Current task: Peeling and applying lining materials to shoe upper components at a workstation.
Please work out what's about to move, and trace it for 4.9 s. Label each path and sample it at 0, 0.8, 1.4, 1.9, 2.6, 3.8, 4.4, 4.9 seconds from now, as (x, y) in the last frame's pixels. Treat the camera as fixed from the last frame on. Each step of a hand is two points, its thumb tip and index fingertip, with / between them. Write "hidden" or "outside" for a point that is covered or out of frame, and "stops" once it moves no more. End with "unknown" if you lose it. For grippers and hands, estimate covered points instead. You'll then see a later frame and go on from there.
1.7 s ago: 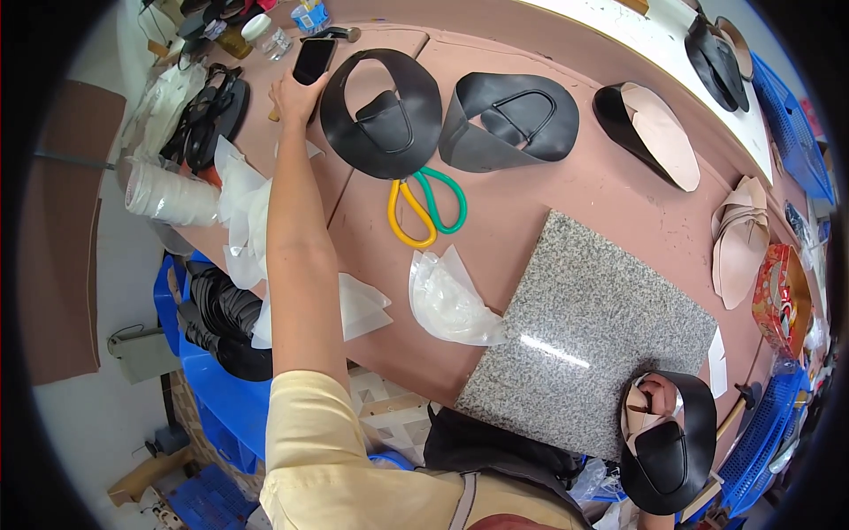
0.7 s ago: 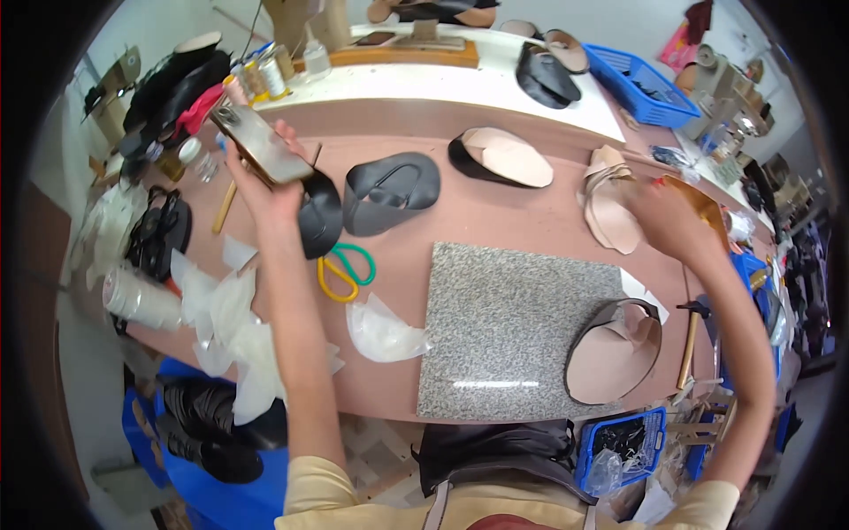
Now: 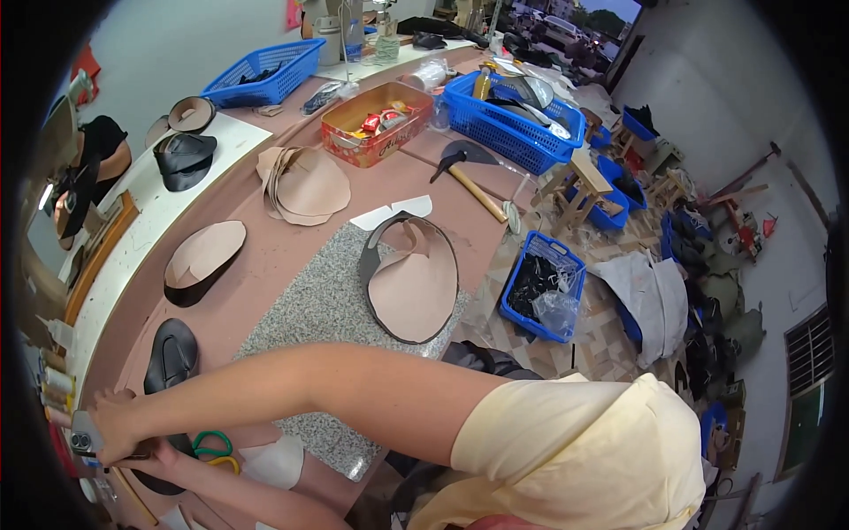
smartphone: (96, 437) (141, 446) (153, 453) (149, 447) (150, 440) (160, 463) (115, 490) (128, 489)
left hand: (111, 449)/(108, 417) (126, 470)/(121, 444) (144, 505)/(148, 506) (153, 503)/(151, 505) (158, 499)/(155, 508) (135, 504)/(133, 495) (96, 400)/(93, 399) (133, 496)/(113, 489)
right hand: (107, 460)/(101, 420) (131, 468)/(125, 442) (367, 196)/(369, 193) (430, 185)/(431, 183) (429, 185)/(430, 184) (438, 180)/(443, 185) (435, 166)/(438, 165) (471, 180)/(468, 178)

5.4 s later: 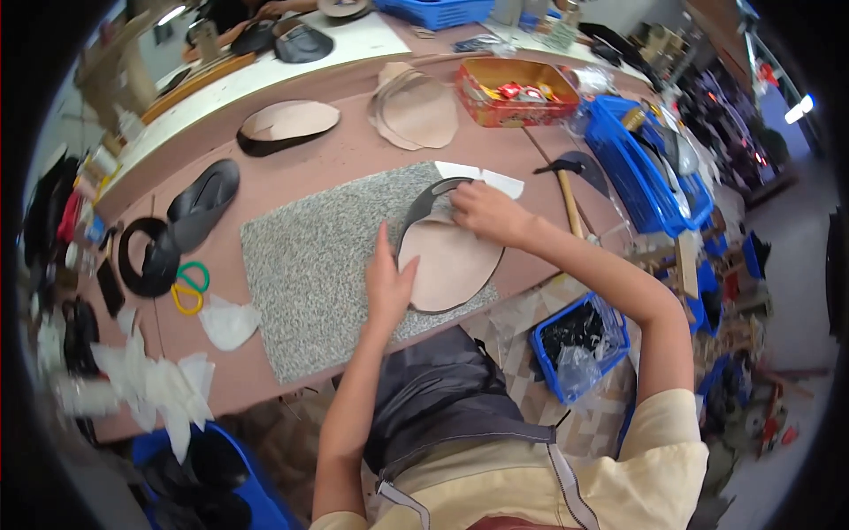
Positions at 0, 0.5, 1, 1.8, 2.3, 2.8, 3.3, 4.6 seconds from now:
black shoe upper with beige lining: (448, 246) (469, 270) (484, 286) (446, 261) (424, 290) (481, 283) (484, 276) (494, 210)
left hand: (412, 263)/(385, 228) (360, 317)/(367, 295) (369, 295)/(378, 280) (414, 260)/(427, 238) (374, 277)/(384, 253) (374, 287)/(380, 262) (375, 286)/(380, 263) (376, 259)/(381, 235)
right hand: (472, 218)/(453, 210) (391, 266)/(383, 245) (388, 261)/(378, 230) (437, 219)/(432, 193) (393, 240)/(386, 220) (402, 244)/(387, 222) (369, 236)/(362, 209) (421, 209)/(422, 194)

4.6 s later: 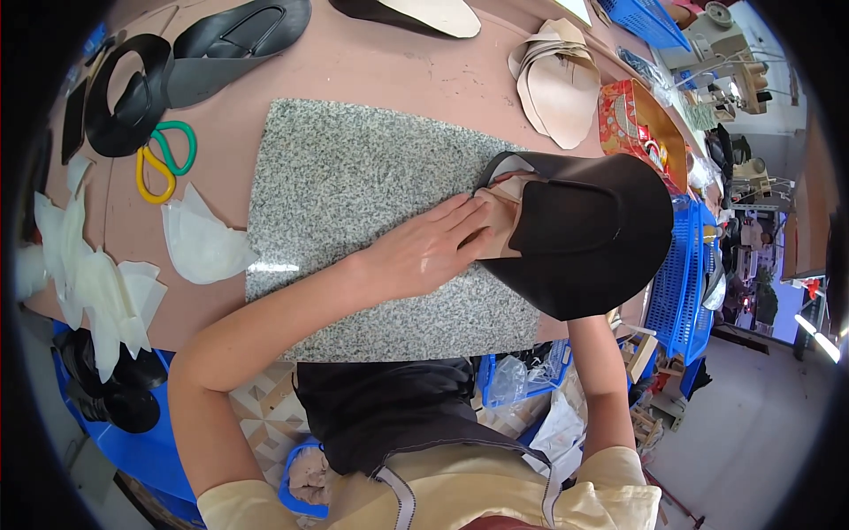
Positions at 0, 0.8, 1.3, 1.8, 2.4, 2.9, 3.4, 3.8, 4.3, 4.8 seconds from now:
black shoe upper with beige lining: (573, 232) (559, 162) (573, 139) (525, 292) (528, 279) (531, 272) (484, 245) (504, 257) stops
left hand: (460, 257)/(485, 228) (469, 224)/(491, 201) (495, 199)/(519, 177) (432, 358)/(445, 336) (424, 355)/(438, 331) (432, 351)/(442, 327) (433, 339)/(445, 315) (431, 336)/(441, 309) (427, 336)/(442, 306) (426, 331)/(432, 306)
right hand: (548, 224)/(546, 194) (520, 185)/(511, 158) (558, 151)/(548, 139) (491, 300)/(485, 278) (470, 279)/(475, 258) (477, 282)/(473, 268) (495, 259)/(486, 247) (501, 244)/(498, 229) (502, 248)/(499, 231) (506, 249)/(505, 229)

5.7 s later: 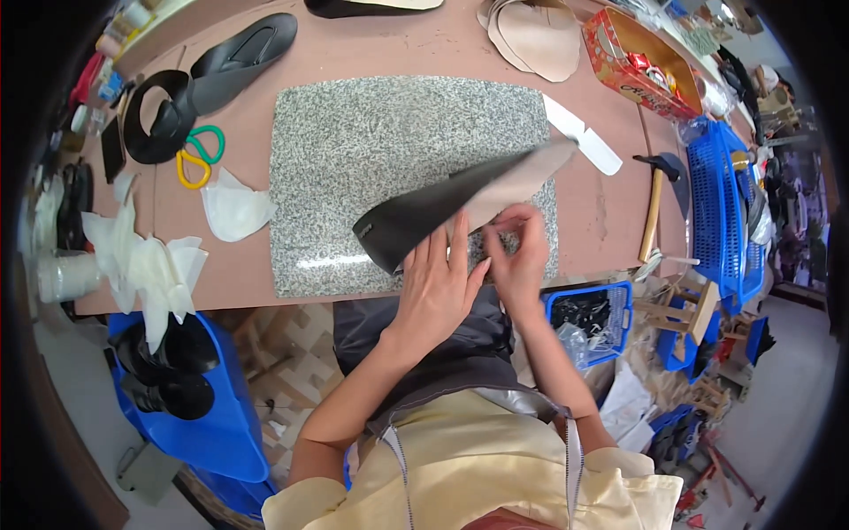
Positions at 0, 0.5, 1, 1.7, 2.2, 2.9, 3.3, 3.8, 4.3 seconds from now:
black shoe upper with beige lining: (458, 201) (481, 215) (474, 220) (484, 226) (474, 230) (476, 230) (486, 222) (470, 221) (455, 235)
left hand: (473, 261)/(460, 210) (428, 254)/(444, 215) (421, 252)/(442, 220) (418, 244)/(433, 198) (395, 242)/(418, 231) (389, 273)/(413, 256) (386, 210)/(377, 172) (374, 206)/(368, 167) (351, 207)/(349, 175)
right hand: (485, 236)/(496, 211) (490, 261)/(475, 235) (501, 267)/(482, 236) (446, 242)/(437, 211) (451, 255)/(439, 233) (430, 277)/(428, 252) (409, 251)/(411, 226) (410, 243)/(410, 237) (413, 252)/(413, 242)

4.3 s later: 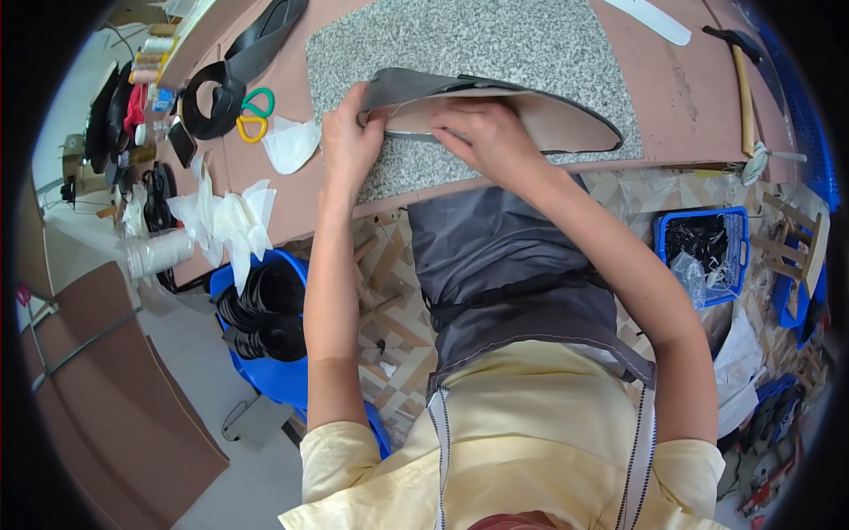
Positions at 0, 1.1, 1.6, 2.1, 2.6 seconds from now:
black shoe upper with beige lining: (488, 113) (440, 48) (413, 116) (417, 120) (380, 101)
left hand: (376, 109)/(366, 82) (382, 94)/(377, 88) (501, 127)/(487, 89) (506, 153)/(482, 104) (498, 123)/(453, 61)
right hand: (439, 134)/(438, 124) (432, 238)/(425, 173) (492, 53)/(487, 40) (485, 49)/(479, 32) (465, 48)/(443, 7)

